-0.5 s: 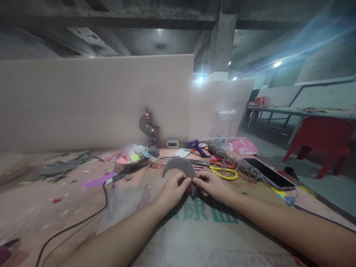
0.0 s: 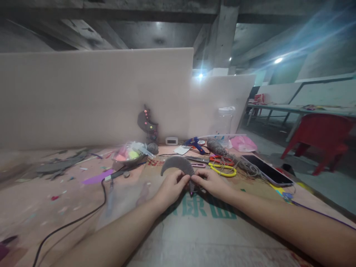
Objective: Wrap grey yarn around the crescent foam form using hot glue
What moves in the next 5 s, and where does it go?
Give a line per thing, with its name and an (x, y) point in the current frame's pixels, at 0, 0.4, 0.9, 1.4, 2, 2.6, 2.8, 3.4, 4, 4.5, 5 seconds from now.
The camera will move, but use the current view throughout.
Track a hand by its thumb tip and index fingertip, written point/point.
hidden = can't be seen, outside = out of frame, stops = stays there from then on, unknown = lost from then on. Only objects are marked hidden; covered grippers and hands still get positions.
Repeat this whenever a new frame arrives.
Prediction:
small thread snips: (197, 165) (197, 165) (197, 165) (195, 168) (193, 176) (191, 179) stops
left hand: (190, 175)/(186, 184) (191, 178)/(187, 184) (182, 168)/(178, 175) (186, 170)/(183, 182) (185, 169)/(183, 180) (185, 170)/(183, 181) (185, 170)/(184, 182) (185, 170)/(184, 182) (186, 170)/(185, 183) (188, 172)/(186, 185) (186, 170)/(187, 185)
right hand: (190, 177)/(196, 185) (191, 175)/(197, 184) (198, 163)/(196, 169) (199, 170)/(192, 165) (202, 174)/(193, 165) (198, 180)/(191, 175) stops

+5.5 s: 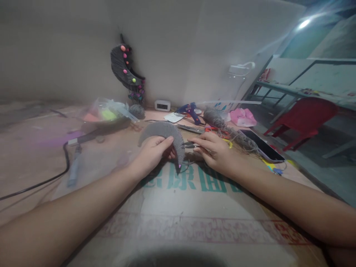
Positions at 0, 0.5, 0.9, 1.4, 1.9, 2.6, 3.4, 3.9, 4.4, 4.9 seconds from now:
grey yarn-wrapped crescent form: (166, 129) (166, 129) (169, 131) (172, 133) (173, 137) (172, 139) (173, 141) (172, 141) (178, 148) (174, 139)
small thread snips: (190, 145) (191, 147) (193, 141) (197, 147) (196, 145) (190, 149) (193, 145) (193, 140) (198, 135) (194, 145)
left hand: (177, 137)/(176, 153) (176, 138)/(174, 152) (181, 146)/(176, 155) (183, 146)/(178, 159) (175, 138)/(174, 153) (177, 140)/(175, 158) (187, 155)/(187, 152) (185, 147)/(182, 151) (181, 142)/(181, 148) (178, 137)/(177, 144)
right hand: (197, 148)/(188, 142) (196, 148)/(187, 144) (198, 145)/(190, 137) (187, 149)/(193, 156) (187, 151)/(192, 158) (191, 151)/(187, 144) (188, 152)/(195, 159) (189, 152)/(190, 152) (201, 138)/(196, 135) (198, 145)/(194, 143)

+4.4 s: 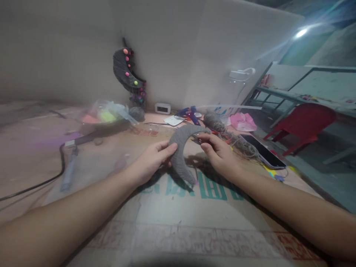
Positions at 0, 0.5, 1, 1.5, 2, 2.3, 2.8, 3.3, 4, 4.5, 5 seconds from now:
grey yarn-wrapped crescent form: (177, 152) (174, 143) (175, 146) (176, 146) (176, 147) (176, 147) (176, 148) (179, 152) (175, 161) (176, 160) (179, 155)
small thread snips: (198, 139) (194, 149) (191, 152) (190, 153) (192, 150) (189, 153) (189, 153) (210, 133) (208, 141) (210, 144) (213, 142)
left hand: (180, 146)/(181, 152) (177, 141)/(177, 148) (179, 144)/(178, 150) (179, 144)/(177, 152) (177, 144)/(177, 151) (180, 145)/(177, 151) (180, 145)/(178, 151) (184, 151)/(181, 148) (182, 145)/(183, 156) (187, 160)/(182, 164) (186, 153)/(181, 161)
right hand: (201, 142)/(196, 139) (198, 149)/(194, 147) (195, 154)/(191, 151) (196, 154)/(192, 152) (196, 153)/(192, 149) (194, 155)/(191, 152) (194, 155)/(191, 153) (203, 137)/(205, 139) (199, 142)/(201, 148) (199, 143)/(203, 149) (203, 139)/(205, 143)

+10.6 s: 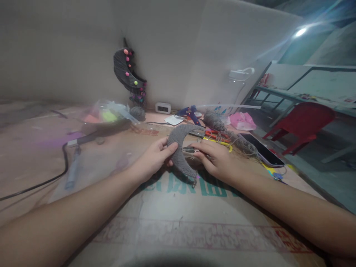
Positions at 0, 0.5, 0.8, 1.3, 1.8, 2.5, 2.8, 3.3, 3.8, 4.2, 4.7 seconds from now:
grey yarn-wrapped crescent form: (176, 148) (176, 148) (176, 149) (176, 148) (176, 148) (176, 148) (176, 147) (176, 148) (177, 147) (176, 146) (174, 140)
small thread snips: (190, 150) (190, 151) (189, 151) (190, 150) (190, 151) (190, 149) (190, 149) (190, 150) (190, 149) (191, 148) (201, 144)
right hand: (196, 153)/(190, 149) (195, 154)/(189, 149) (194, 154)/(189, 149) (195, 153)/(189, 148) (194, 153)/(189, 150) (195, 153)/(189, 150) (196, 153)/(189, 147) (195, 154)/(189, 149) (195, 152)/(189, 147) (196, 152)/(189, 145) (196, 148)/(198, 149)

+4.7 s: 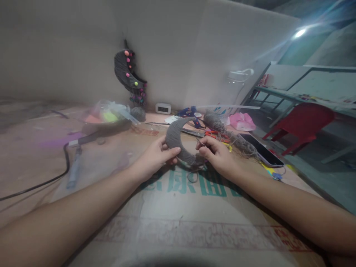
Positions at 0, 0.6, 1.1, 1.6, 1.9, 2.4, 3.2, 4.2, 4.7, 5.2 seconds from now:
grey yarn-wrapped crescent form: (174, 140) (169, 145) (168, 145) (178, 149) (176, 148) (176, 149) (178, 154) (176, 152) stops
small thread snips: (201, 144) (203, 156) (206, 152) (204, 136) (204, 136) (192, 148) (191, 151) stops
left hand: (184, 149)/(180, 142) (182, 149)/(174, 158) (181, 148)/(176, 152) (183, 146)/(181, 150) (180, 143)/(178, 150) (182, 144)/(182, 149) (183, 148)/(188, 150) (182, 145)/(182, 148) stops
right hand: (196, 148)/(198, 150) (191, 157)/(191, 158) (195, 151)/(195, 150) (206, 139)/(199, 136) (203, 140)/(200, 135) (196, 151)/(192, 146) (194, 155)/(190, 152) stops

